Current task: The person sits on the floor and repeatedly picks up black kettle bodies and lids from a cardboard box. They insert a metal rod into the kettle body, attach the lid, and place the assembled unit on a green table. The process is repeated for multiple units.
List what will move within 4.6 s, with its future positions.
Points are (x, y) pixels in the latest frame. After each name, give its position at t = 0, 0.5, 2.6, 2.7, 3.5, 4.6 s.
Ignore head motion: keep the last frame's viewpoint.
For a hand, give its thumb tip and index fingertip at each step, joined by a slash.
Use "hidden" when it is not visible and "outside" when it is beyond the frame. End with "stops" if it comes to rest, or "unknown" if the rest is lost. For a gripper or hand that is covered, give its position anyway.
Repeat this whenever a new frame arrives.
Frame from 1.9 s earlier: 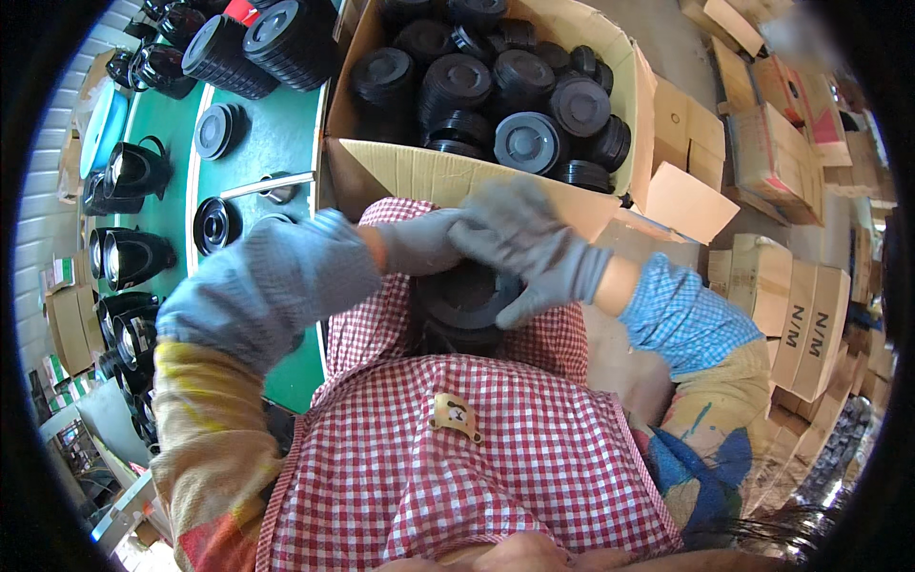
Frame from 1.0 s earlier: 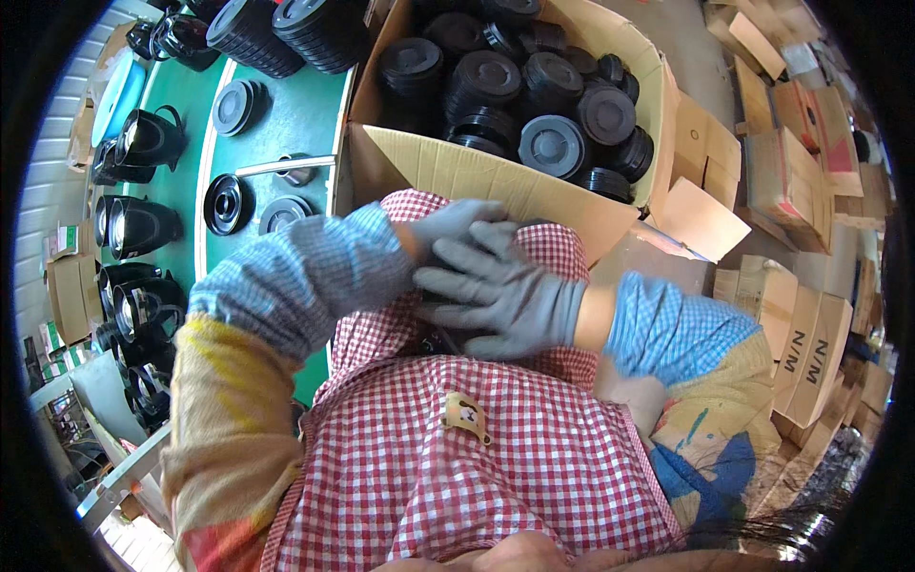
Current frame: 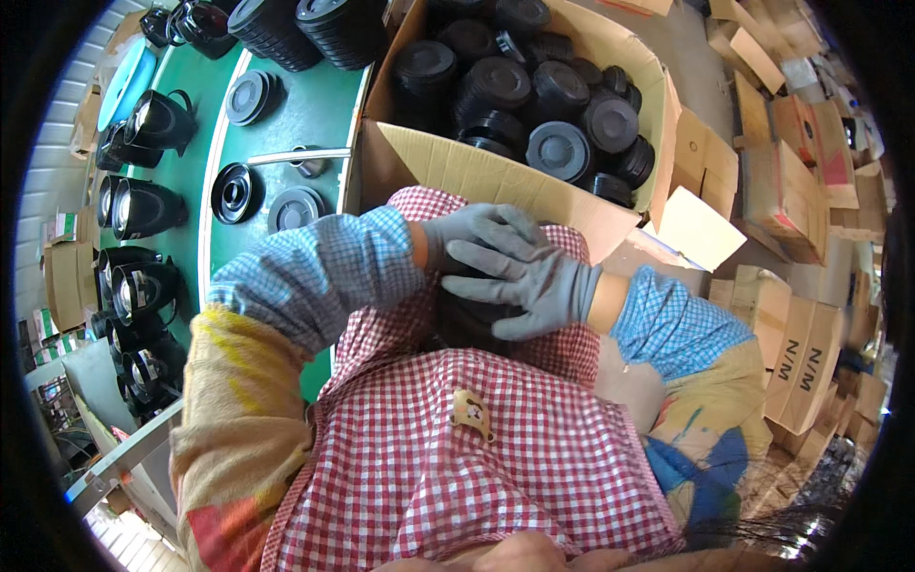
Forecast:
black kettle body: (469, 326) (477, 322) (494, 335) (493, 330) (491, 312) (491, 312)
round black plastic lid: (479, 293) (487, 296) (514, 288) (511, 281) (490, 275) (490, 275)
metal T-handle socket wrench: (303, 157) (303, 157) (303, 157) (303, 157) (303, 157) (516, 248)
left hand: (522, 265)/(546, 249) (505, 272)/(533, 258) (468, 289)/(478, 250) (473, 264)/(485, 234) (409, 135)/(413, 113) (486, 259)/(483, 234)
right hand: (494, 338)/(446, 287) (501, 333)/(455, 295) (547, 352)/(545, 247) (545, 355)/(545, 245) (544, 256)/(534, 189) (556, 261)/(536, 221)

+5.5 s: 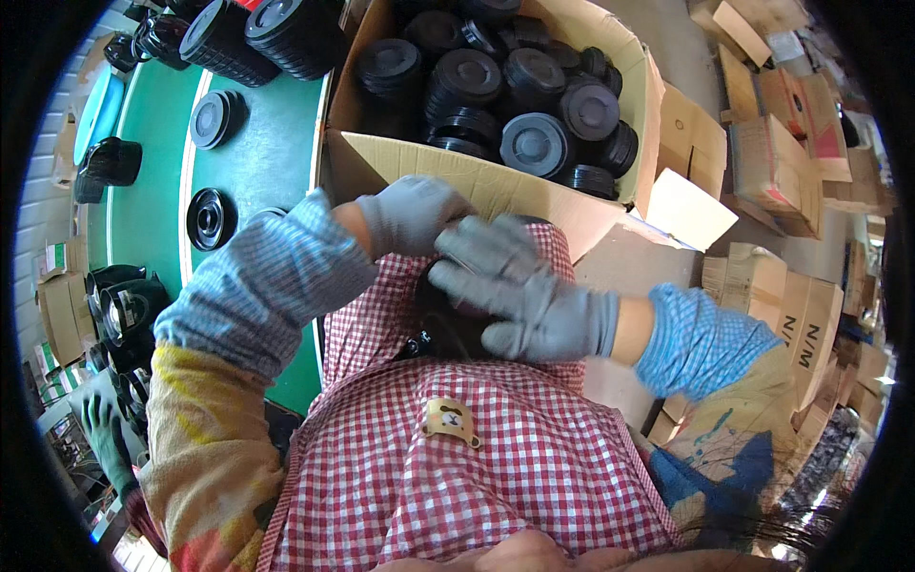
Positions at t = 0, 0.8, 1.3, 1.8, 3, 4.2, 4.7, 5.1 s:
black kettle body: (457, 326) (457, 326) (457, 326) (457, 326) (457, 326) (460, 317) (445, 304) (458, 321)
round black plastic lid: (462, 292) (462, 292) (462, 292) (462, 292) (462, 292) (471, 268) (456, 256) (471, 269)
metal T-handle socket wrench: hidden (473, 250) (493, 250) (510, 252) (490, 254) (256, 156) (255, 177) (255, 177)
left hand: (476, 234)/(466, 229) (577, 353)/(567, 332) (539, 372)/(535, 358) (505, 378)/(495, 366) (477, 280)/(482, 251) (259, 173)/(252, 157) (376, 172)/(396, 151) (415, 159)/(441, 153)
right hand: (478, 352)/(434, 272) (541, 214)/(442, 200) (489, 193)/(486, 226) (506, 295)/(506, 225) (487, 288)/(495, 240) (483, 346)/(499, 254) (483, 306)/(485, 226) (584, 239)/(581, 187)

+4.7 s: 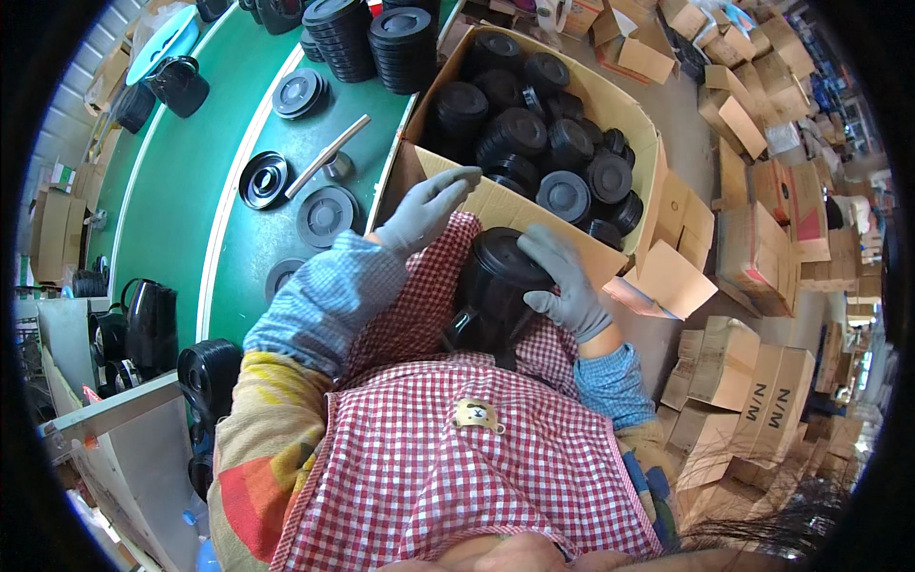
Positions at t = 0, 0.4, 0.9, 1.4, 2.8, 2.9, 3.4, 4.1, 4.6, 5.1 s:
black kettle body: (493, 297) (505, 312) (505, 312) (516, 320) (495, 346) (497, 349) (488, 337) (476, 340) (493, 342) (499, 339)
round black plastic lid: (510, 257) (524, 268) (524, 268) (533, 276) (521, 320) (520, 325) hidden hidden (504, 306) (508, 298)
left hand: (455, 179)/(469, 170) (484, 179)/(500, 182) (475, 206)/(492, 188) (501, 257)/(514, 234) (525, 290)/(533, 282) (527, 295)/(540, 289) (537, 290)/(540, 276) (526, 276)/(517, 270) (482, 267)/(485, 245) (324, 180)/(311, 152)
right hand: (532, 297)/(534, 240) (610, 257)/(607, 224) (583, 227)/(550, 217) (599, 248)/(547, 212) (523, 376)/(533, 307) (529, 374)/(524, 303) (495, 365)/(473, 320) (482, 362)/(453, 333) (573, 271)/(565, 239) (529, 286)/(525, 259)

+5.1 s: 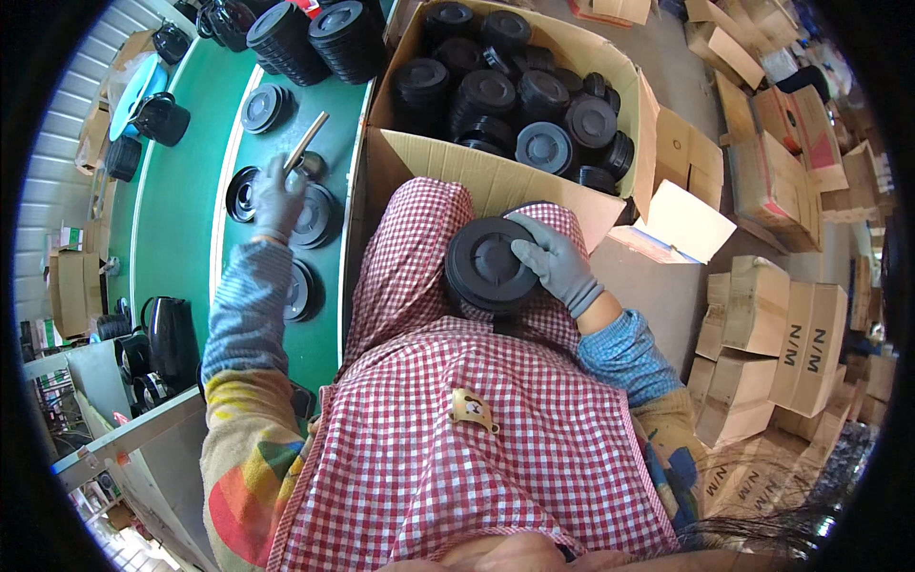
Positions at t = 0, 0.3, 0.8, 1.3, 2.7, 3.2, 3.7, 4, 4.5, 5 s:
black kettle body: (489, 305) (489, 310) (484, 279) (489, 279) (497, 265) (496, 264) (490, 264) stops
round black plastic lid: (493, 262) (494, 267) (500, 231) (246, 256) stops
round black plastic lid: hidden hidden hidden hidden (213, 389) (213, 389) (218, 385) (223, 384) (321, 204) (505, 205)
left hand: (300, 182)/(284, 159) (317, 178)/(300, 154) (451, 212)/(452, 167) (433, 163)/(459, 172) (317, 313)/(284, 278) (251, 302)/(277, 282) (201, 367)/(197, 360) (206, 372)/(206, 364) (292, 176)/(283, 153) (455, 173)/(489, 170)
right hand: (510, 245)/(505, 219) (518, 286)/(522, 217) (534, 239)/(543, 181) (597, 209)/(567, 194) (535, 198)/(519, 184) (545, 204)/(529, 187) (537, 202)/(521, 185) (535, 202)/(519, 184) (466, 216)/(436, 138) (545, 234)/(526, 189)

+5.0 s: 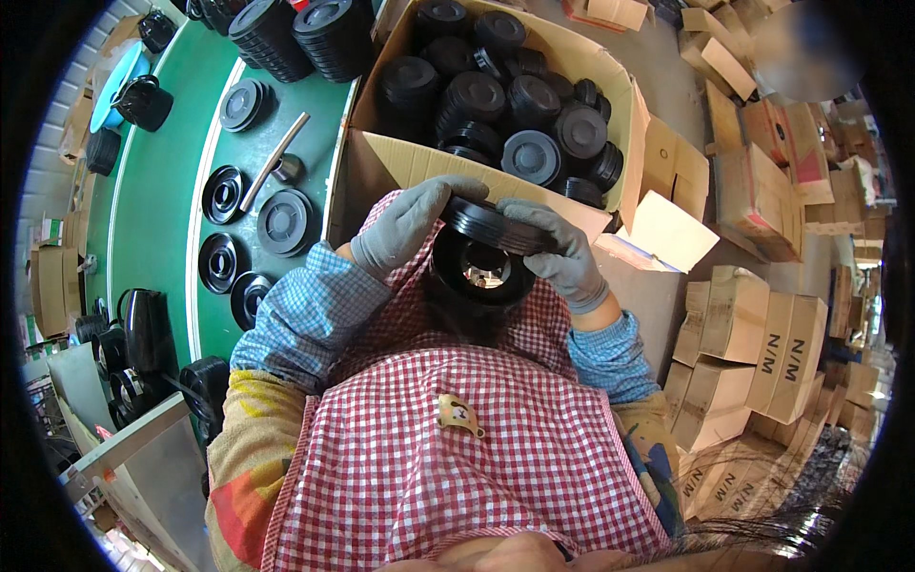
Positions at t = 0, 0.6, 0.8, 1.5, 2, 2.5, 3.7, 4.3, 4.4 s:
black kettle body: (479, 286) (454, 252) (392, 218) (411, 284) (427, 238) (477, 280) (470, 317) (487, 316) (466, 317)
round black plastic lid: (495, 227) (554, 151) (539, 145) (555, 165) (555, 165) (522, 150) (479, 278) (483, 277) (468, 274)
left hand: (442, 189)/(477, 183) (416, 305)/(423, 267) (311, 220)/(336, 196) (343, 301)/(371, 267) (374, 280)/(379, 247) (447, 313)/(438, 294) (467, 259)/(484, 263) (462, 295)/(482, 220) (466, 275)/(462, 197)
right hand: (533, 257)/(515, 207) (570, 150)/(575, 146) (521, 162)/(557, 125) (472, 359)/(500, 241) (556, 243)/(567, 194) (541, 147)/(553, 134) (507, 283)/(505, 286) (512, 259)/(500, 228) (503, 280)/(494, 248)

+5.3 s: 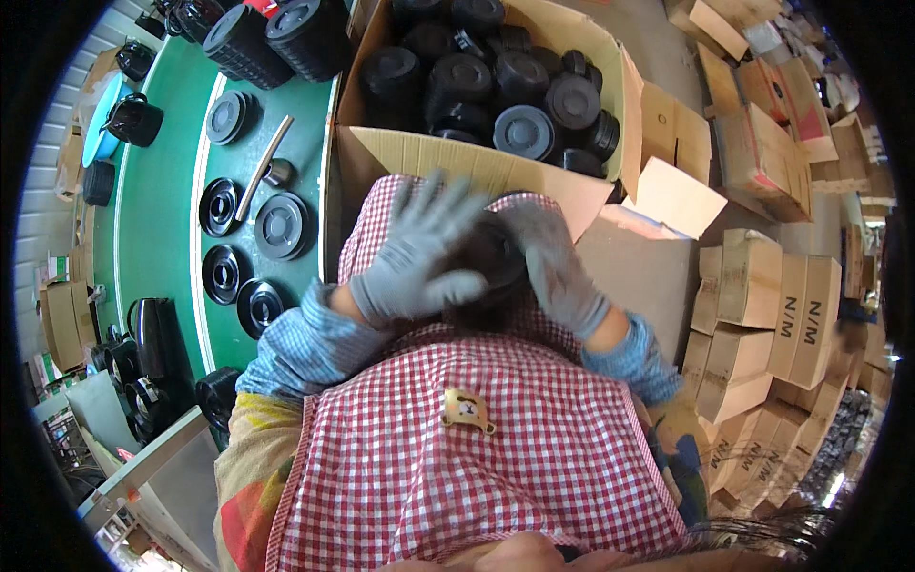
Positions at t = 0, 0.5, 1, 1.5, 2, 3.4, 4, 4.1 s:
black kettle body: (489, 305) (468, 304) (484, 250) (449, 289) (465, 289) (450, 273) (425, 251) (395, 222)
round black plastic lid: (483, 257) (474, 256) (480, 231) (473, 237) (465, 244) (461, 233) hidden hidden
left hand: (470, 263)/(455, 178) (468, 215)/(470, 195) (526, 217)/(514, 206) (522, 222)/(524, 219) (503, 214)/(513, 216) (480, 200)/(478, 198) (339, 212)/(385, 239) (333, 225)/(369, 251)
right hand: (506, 301)/(485, 243) (486, 309)/(461, 228) (431, 326)/(390, 292) (461, 300)/(422, 272) (474, 294)/(432, 280) (479, 262)/(468, 213) (460, 317)/(406, 283) (432, 327)/(373, 320)

